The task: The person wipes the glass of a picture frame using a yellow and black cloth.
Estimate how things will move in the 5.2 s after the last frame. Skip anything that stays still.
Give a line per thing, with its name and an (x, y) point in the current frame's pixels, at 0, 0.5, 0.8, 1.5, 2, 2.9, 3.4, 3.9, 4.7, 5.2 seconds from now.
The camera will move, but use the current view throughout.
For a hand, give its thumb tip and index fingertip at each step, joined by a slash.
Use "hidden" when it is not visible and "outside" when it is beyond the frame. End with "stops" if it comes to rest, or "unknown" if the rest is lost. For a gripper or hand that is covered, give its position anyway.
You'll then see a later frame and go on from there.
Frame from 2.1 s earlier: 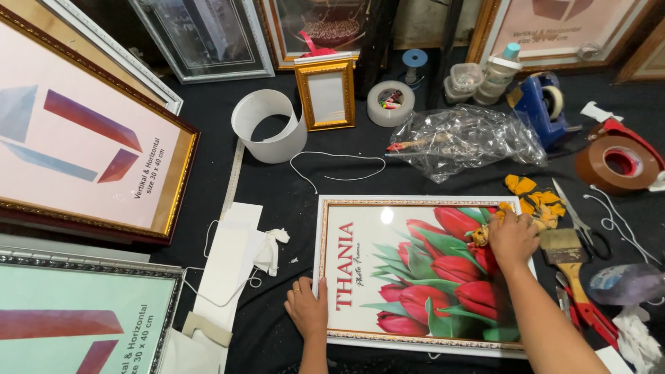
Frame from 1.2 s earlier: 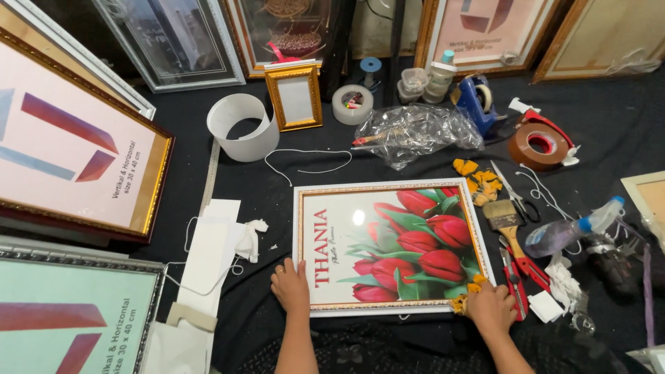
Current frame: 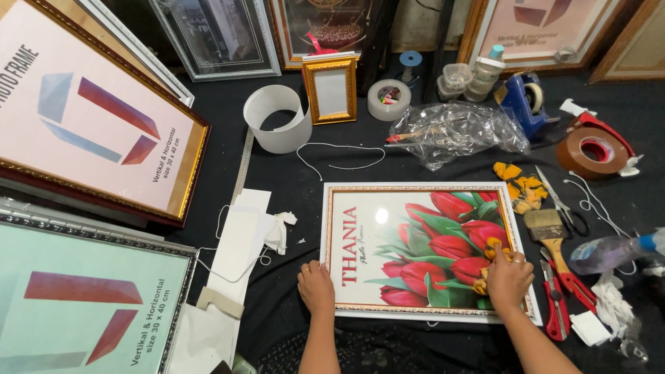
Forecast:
yellow and black cloth: (490, 262) (402, 219) (349, 247) (408, 202) (407, 212) (355, 230) (502, 242) (346, 257) (376, 244) (339, 281)
right hand: (492, 263)/(493, 244) (401, 230)/(401, 212) (353, 271)/(339, 244) (410, 214)/(407, 202) (417, 218)/(410, 200) (369, 242)/(359, 224) (498, 249)/(506, 232) (358, 272)/(348, 253) (377, 258)/(376, 243) (344, 295)/(341, 297)

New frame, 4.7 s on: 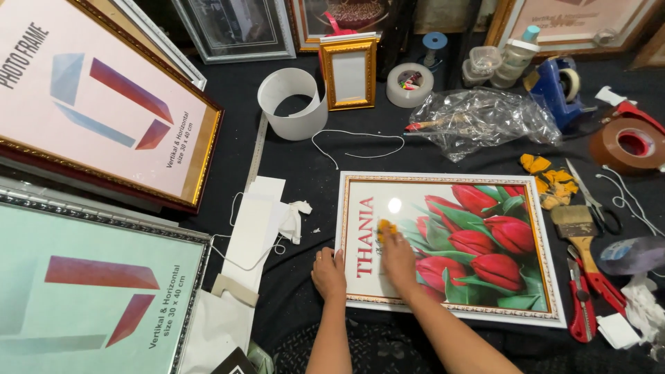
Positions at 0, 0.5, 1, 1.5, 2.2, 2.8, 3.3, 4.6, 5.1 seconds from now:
yellow and black cloth: (386, 231) (346, 267) (473, 275) (503, 280) (478, 264) (466, 258) (498, 228) (429, 250) (335, 251)
left hand: (339, 251)/(333, 256) (333, 263)/(324, 250) (329, 259)/(316, 241) (415, 256)/(408, 241) (461, 251)/(451, 244) (449, 232)/(427, 220) (505, 214)/(468, 202) (444, 263)/(439, 242) (355, 249)/(328, 243)
right hand: (387, 245)/(386, 229) (352, 281)/(349, 283) (480, 282)/(481, 285) (520, 271)/(514, 257) (479, 255)/(488, 237) (480, 270)/(487, 241) (486, 244)/(497, 217) (503, 270)/(508, 253) (500, 265)/(512, 254)

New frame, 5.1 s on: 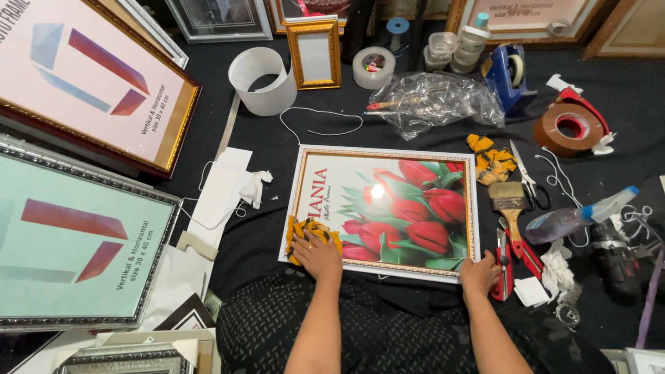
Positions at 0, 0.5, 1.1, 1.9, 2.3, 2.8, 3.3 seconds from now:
yellow and black cloth: (311, 238) (403, 253) (320, 245) (358, 246) (450, 261) (357, 270) (433, 281)
left hand: (330, 237)/(305, 229) (423, 274)/(405, 250) (348, 243)/(320, 235) (388, 259)/(363, 241) (470, 297)/(469, 269) (356, 288)/(364, 271) (441, 302)/(450, 289)
right hand: (472, 260)/(486, 250) (472, 260)/(483, 255) (476, 259)/(488, 253) (475, 258)/(483, 256) (483, 260)/(485, 258) (482, 265)/(485, 263) (483, 275)/(478, 272)

